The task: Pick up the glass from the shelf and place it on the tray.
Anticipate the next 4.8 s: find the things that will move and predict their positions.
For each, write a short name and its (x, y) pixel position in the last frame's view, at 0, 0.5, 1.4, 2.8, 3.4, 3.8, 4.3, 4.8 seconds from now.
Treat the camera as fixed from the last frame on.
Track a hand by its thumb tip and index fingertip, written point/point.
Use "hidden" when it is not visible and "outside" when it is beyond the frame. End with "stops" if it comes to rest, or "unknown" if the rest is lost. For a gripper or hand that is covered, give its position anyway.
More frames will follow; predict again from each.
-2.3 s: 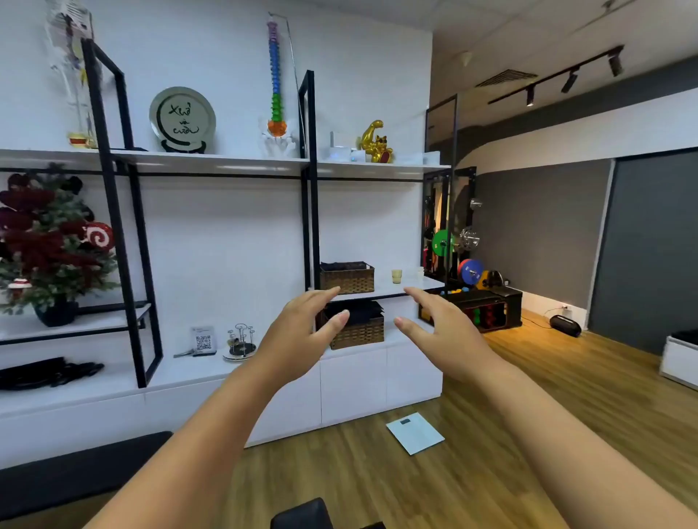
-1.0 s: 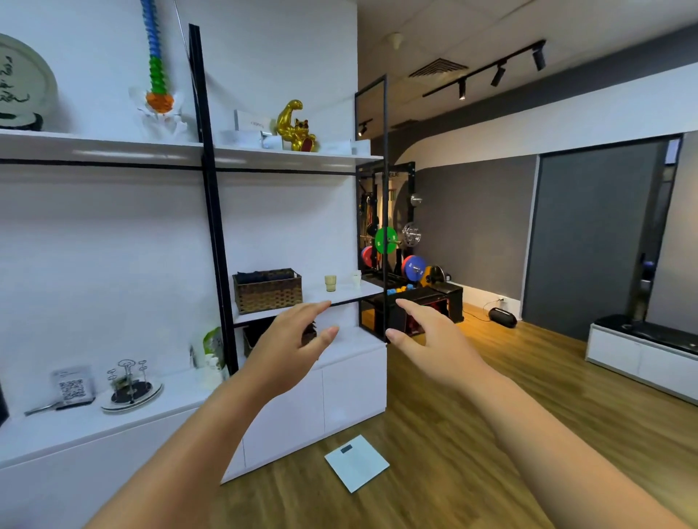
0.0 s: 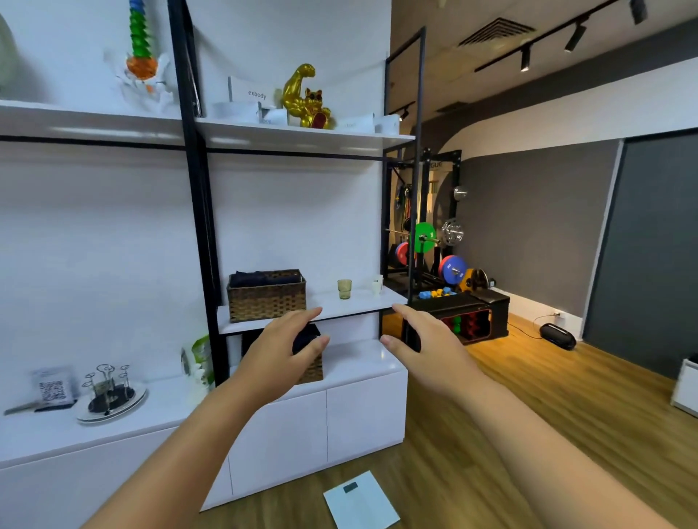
amber tinted drinking glass: (345, 289) (345, 289) (345, 289) (345, 289) (345, 286) (345, 286) (345, 282) (347, 269)
left hand: (327, 333)/(322, 305) (369, 302)/(361, 285) (345, 269)/(339, 260) (340, 271)/(337, 264) (349, 282)/(338, 273) (351, 286)/(337, 271) (351, 280)/(337, 265) (354, 270)/(338, 250)
right hand: (389, 332)/(399, 299) (413, 307)/(418, 285) (372, 271)/(376, 259) (353, 273)/(360, 262) (357, 281)/(364, 273) (355, 285)/(363, 276) (352, 283)/(362, 275) (344, 278)/(351, 266)

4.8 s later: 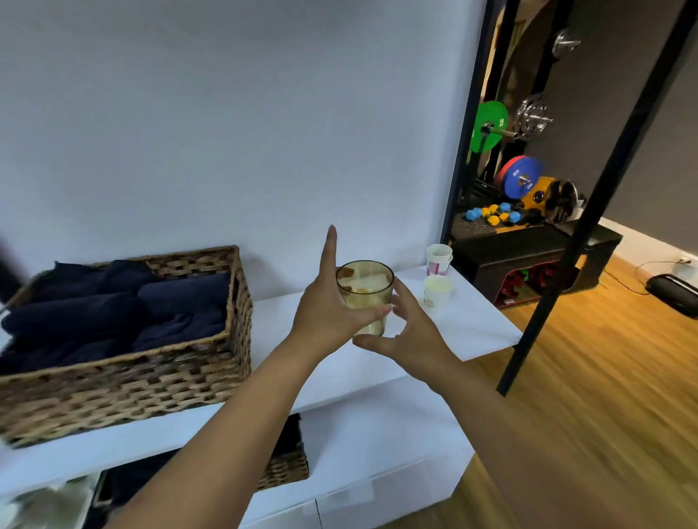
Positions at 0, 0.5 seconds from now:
amber tinted drinking glass: (365, 296) (327, 345)
left hand: (392, 313)/(335, 229) (379, 371)/(262, 253)
right hand: (352, 343)/(378, 279) (321, 400)/(323, 307)

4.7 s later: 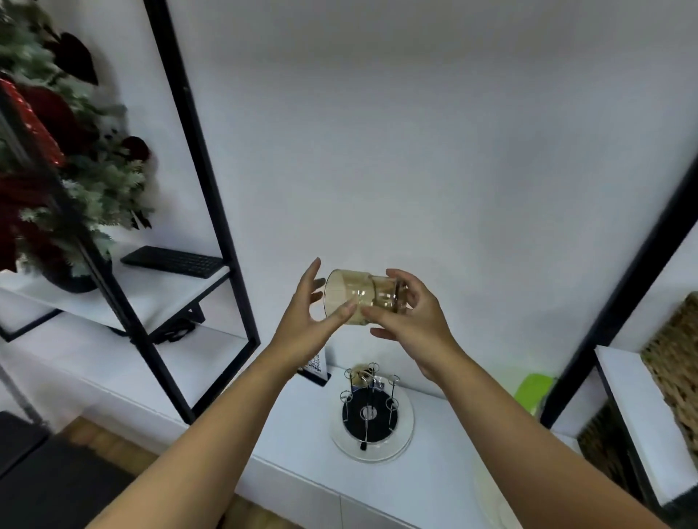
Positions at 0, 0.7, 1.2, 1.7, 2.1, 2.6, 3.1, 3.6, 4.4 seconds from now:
amber tinted drinking glass: (364, 297) (367, 342) (366, 391) (366, 409) (366, 413) (365, 423) (365, 422) (369, 419) (384, 410)
left hand: (359, 305)/(322, 259) (372, 365)/(357, 323) (373, 413)/(362, 371) (351, 423)/(343, 384) (348, 425)/(346, 383) (351, 422)/(350, 383) (350, 418)/(350, 386) (353, 417)/(351, 391) (361, 430)/(358, 400)
right hand: (364, 313)/(384, 275) (357, 356)/(374, 316) (352, 401)/(372, 364) (361, 419)/(374, 387) (360, 422)/(373, 394) (361, 432)/(370, 404) (362, 433)/(371, 404) (359, 426)/(375, 398) (380, 418)/(388, 390)

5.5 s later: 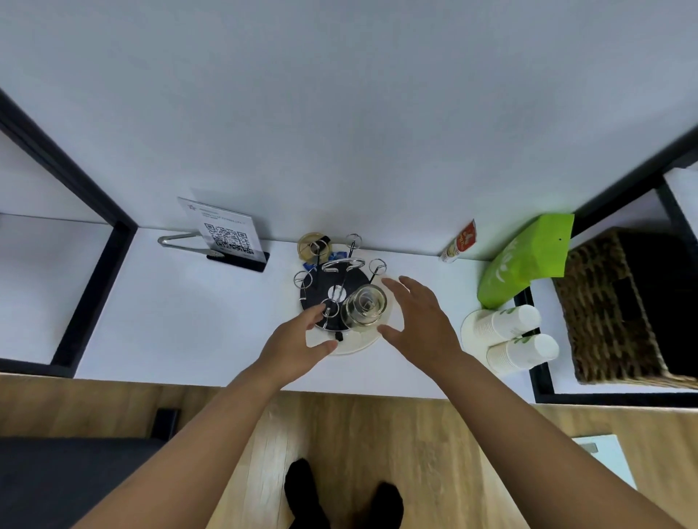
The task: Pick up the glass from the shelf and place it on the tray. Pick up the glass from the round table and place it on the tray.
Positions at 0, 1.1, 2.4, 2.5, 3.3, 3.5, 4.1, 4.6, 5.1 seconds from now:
left hand: (337, 342)/(323, 303) (649, 223)/(665, 90) unknown
right hand: (380, 324)/(388, 278) outside unknown

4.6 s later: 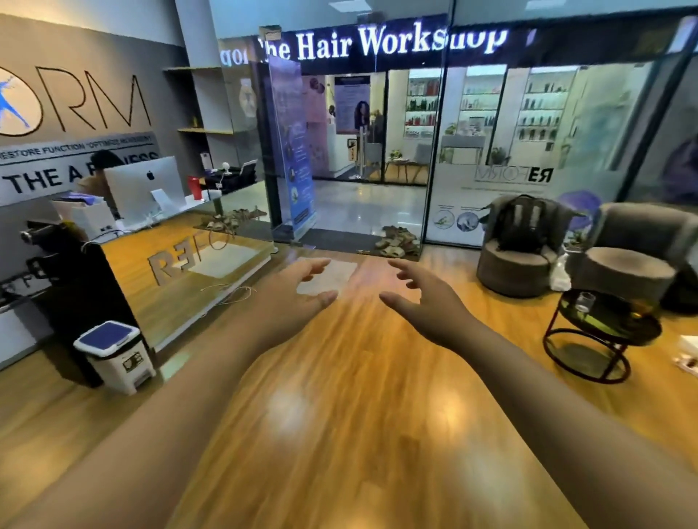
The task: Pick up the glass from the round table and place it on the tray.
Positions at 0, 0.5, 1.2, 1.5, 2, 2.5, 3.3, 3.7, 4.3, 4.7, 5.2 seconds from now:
left hand: (339, 290)/(334, 256) (427, 231)/(424, 209) (474, 198)/(474, 184) (489, 184)/(494, 170) (530, 181)/(536, 170) (567, 188)/(573, 178) (591, 199)/(601, 190) (604, 207)/(613, 198) (607, 230)/(622, 223) (592, 257)/(612, 252) (583, 290)/(603, 287)
right hand: (385, 291)/(393, 257) (458, 232)/(467, 210) (500, 202)/(511, 186) (508, 189)/(521, 175) (552, 188)/(567, 177) (591, 197)/(606, 187) (605, 205)/(624, 198) (621, 213)/(635, 207) (622, 234)/(642, 232) (602, 254)/(626, 256) (585, 289)/(608, 290)

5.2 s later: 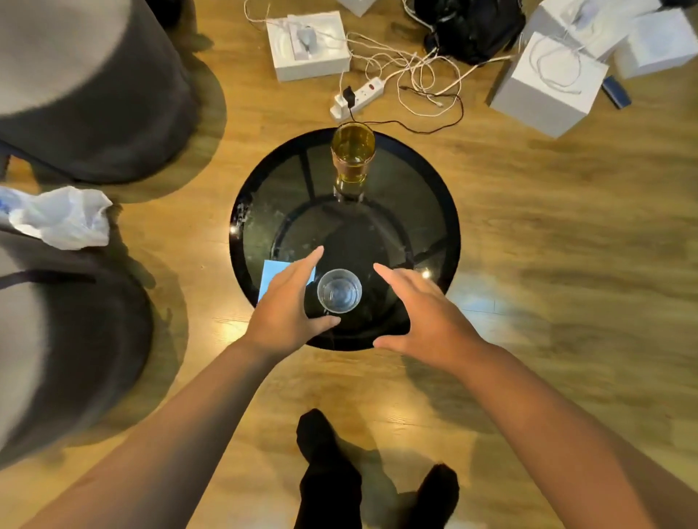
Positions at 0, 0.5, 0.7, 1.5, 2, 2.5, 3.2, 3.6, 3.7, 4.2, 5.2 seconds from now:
clear drinking glass: (339, 291) (344, 289) (342, 290) (647, 78) hidden hidden hidden hidden hidden hidden hidden
left hand: (340, 321)/(320, 247) (357, 314)/(350, 257) (355, 313)/(348, 260) outside unknown
right hand: (373, 340)/(378, 259) (367, 325)/(379, 261) (368, 327)/(383, 263) (545, 189)/outside unknown

